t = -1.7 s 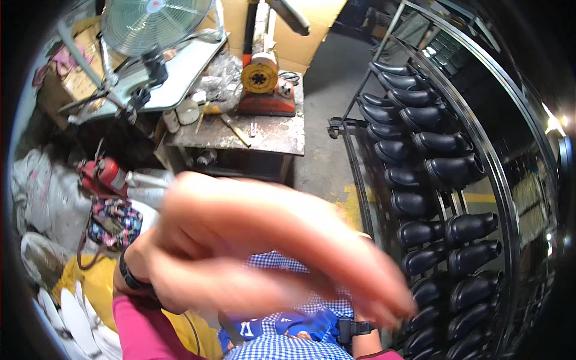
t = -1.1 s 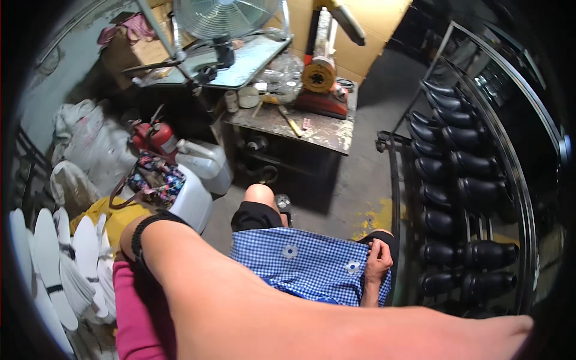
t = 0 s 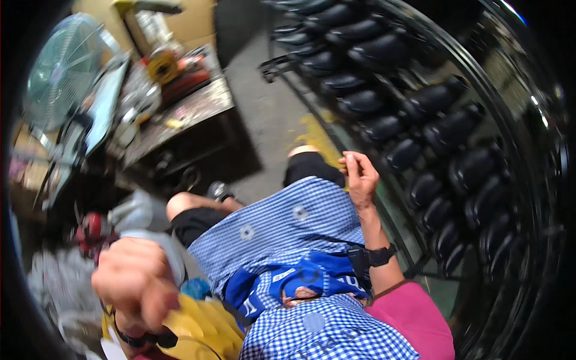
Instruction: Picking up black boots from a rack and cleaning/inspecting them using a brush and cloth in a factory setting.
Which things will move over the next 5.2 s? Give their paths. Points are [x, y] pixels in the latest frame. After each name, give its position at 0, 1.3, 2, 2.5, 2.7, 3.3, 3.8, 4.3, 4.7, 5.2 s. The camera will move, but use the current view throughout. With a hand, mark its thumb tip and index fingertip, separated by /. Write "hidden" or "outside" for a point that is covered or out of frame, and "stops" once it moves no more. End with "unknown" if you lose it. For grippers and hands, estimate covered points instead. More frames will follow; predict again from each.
black ankle boot: [507, 256] [507, 256] [503, 258] [502, 262] [501, 277] [409, 187] [349, 167] [349, 162] [352, 163] [328, 186]
left hand: [158, 285]/[167, 304] [328, 169]/[322, 175] [333, 169]/[326, 174] [336, 165]/[331, 171] [334, 165]/[330, 172] [349, 177]/[356, 165] [334, 167]/[323, 164] [347, 186]/[314, 164] [347, 186]/[332, 173] [294, 164]/[324, 161]
right hand: [349, 157]/[344, 155] [492, 288]/[484, 294] [492, 279]/[481, 285] [487, 288]/[482, 285] [467, 310]/[468, 301] [419, 249]/[406, 234] [384, 210]/[387, 204] [353, 197]/[352, 204] [374, 192]/[369, 197] [417, 175]/[404, 178]

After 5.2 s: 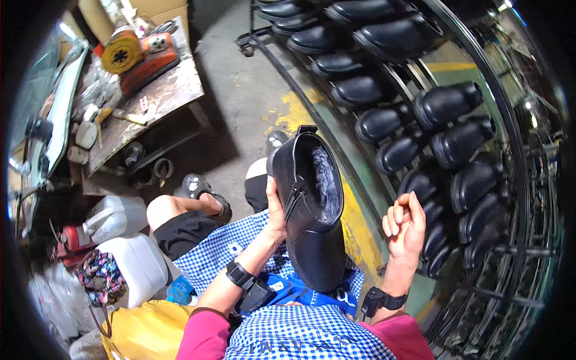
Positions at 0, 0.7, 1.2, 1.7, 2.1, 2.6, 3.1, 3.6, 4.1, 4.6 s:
black ankle boot: [311, 209] [205, 210] [205, 203] [215, 210] [208, 214] [232, 228] [252, 233] [258, 233] [264, 231] [268, 228]
small pink thread snips: [144, 103] [144, 103] [144, 103] [146, 102] [188, 99] [209, 217] [238, 246] [254, 251] [264, 251] [259, 231]
left hand: [266, 175]/[302, 165] [166, 190]/[197, 174] [172, 194]/[188, 180] [184, 200]/[198, 188] [165, 200]/[189, 180] [178, 211]/[209, 188] [200, 215]/[235, 196] [209, 212]/[242, 196] [212, 211]/[244, 195] [217, 209]/[245, 197]
right hand: [415, 195]/[401, 200] [253, 112]/[248, 116] [159, 115]/[154, 102] [161, 97]/[164, 100] [209, 116]/[204, 102] [244, 217]/[231, 189] [271, 244]/[259, 217] [286, 241]/[285, 227] [293, 245]/[289, 226] [289, 217]/[293, 206]

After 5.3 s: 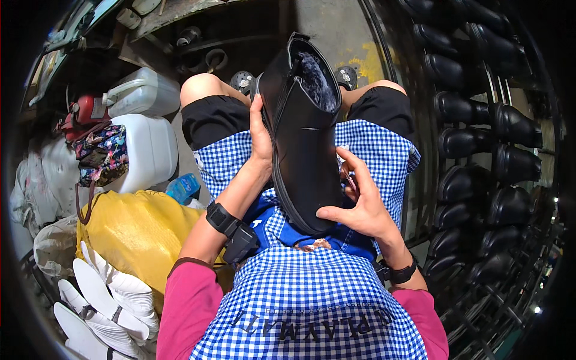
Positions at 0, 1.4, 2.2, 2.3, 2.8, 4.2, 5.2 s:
black ankle boot: [303, 139] [416, 159] [480, 301] [483, 300] [480, 292] [480, 292] hidden
black ankle boot: [491, 269] [491, 269] [491, 269] [491, 269] [491, 269] [299, 120] [311, 135]
small pink thread snips: hidden hidden hidden hidden hidden [407, 169] [375, 120]
left hand: [259, 96]/[301, 92] [398, 127]/[405, 130] [398, 178]/[399, 175] [395, 178]/[397, 176] [389, 178]/[392, 176] [299, 112]/[310, 112] [306, 117]/[319, 116]
right hand: [319, 213]/[339, 152] [454, 214]/[471, 193] [471, 307]/[476, 313] [477, 306]/[483, 311] [493, 283]/[489, 290] [380, 158]/[386, 140] [350, 133]/[356, 153]

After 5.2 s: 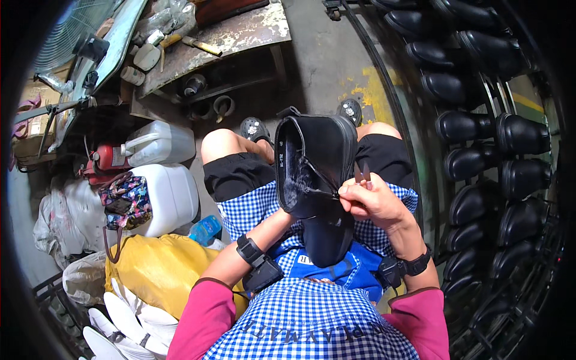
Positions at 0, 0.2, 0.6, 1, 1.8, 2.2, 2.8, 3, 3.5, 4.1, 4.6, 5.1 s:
black ankle boot: [317, 180] [327, 188] [298, 185] [297, 187] [311, 184] [327, 185] [333, 191] [330, 195] [339, 186] [333, 178] [321, 183] [314, 180]
small pink thread snips: [363, 175] [371, 163] [393, 159] hidden hidden [332, 58] [255, 25] [245, 27] stops
yellow-handled brush: [202, 46] [202, 46] [202, 46] [202, 46] [202, 46] [202, 46] [202, 46] [202, 46] [159, 33] [156, 36] [212, 14] [324, 163]
right hand: [341, 190]/[347, 208] [339, 178]/[344, 199] [363, 171]/[362, 158] [314, 205]/[326, 179] [314, 196]/[325, 174] [327, 68]/[325, 61] [251, 29]/[253, 17] [222, 49]/[229, 35] [174, 26]/[174, 21] [158, 34]/[162, 32] [248, 18]/[241, 24] [366, 160]/[356, 154]

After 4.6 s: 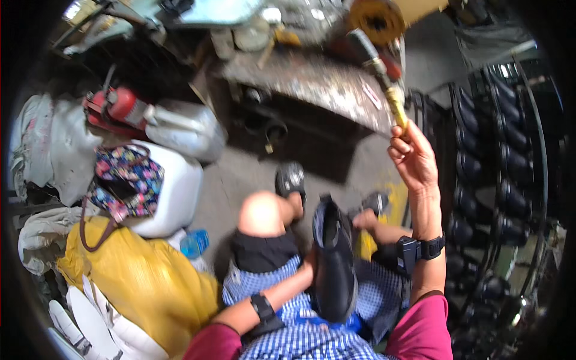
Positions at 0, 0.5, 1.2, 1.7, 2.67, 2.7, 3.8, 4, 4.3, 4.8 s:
black ankle boot: [334, 259] [330, 259] [325, 270] [323, 272] [329, 278] [329, 278] [331, 278] [331, 276] [327, 272] [326, 271]
yellow-handled brush: [382, 79] [368, 268] [355, 297] [346, 288] [367, 284] [361, 292] [375, 294] [367, 285] [367, 293] [365, 301]
left hand: [316, 228]/[329, 234] [332, 248]/[345, 255] [329, 270]/[337, 281] [342, 266]/[348, 276] [348, 268]/[349, 272] [346, 267]/[348, 270] [345, 269]/[346, 272] [341, 267]/[344, 272] [336, 265]/[340, 270] [315, 270]/[322, 275]
right hand: [412, 125]/[398, 119] [401, 282]/[395, 274] [378, 313]/[377, 304] [372, 311]/[373, 302] [392, 304]/[391, 296] [389, 306]/[388, 299] [401, 310]/[401, 302] [392, 307]/[392, 298] [391, 308]/[388, 301] [392, 311]/[389, 305]

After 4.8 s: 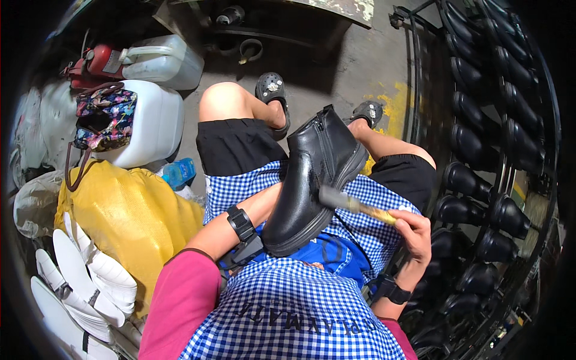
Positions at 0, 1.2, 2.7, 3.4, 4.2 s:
black ankle boot: [312, 180] [319, 171] [424, 331] [437, 328] [437, 328]
black ankle boot: hidden hidden [466, 303] [452, 286] [409, 227]
yellow-handled brush: [356, 206] outside stops
left hand: [296, 176]/[305, 182] [310, 147]/[323, 147] [392, 218]/[377, 226] [387, 216]/[374, 222] [414, 222]/[416, 203]
right hand: [394, 222]/[389, 213] outside [432, 349]/[427, 351] [473, 298]/[474, 301] [432, 269]/[436, 254]

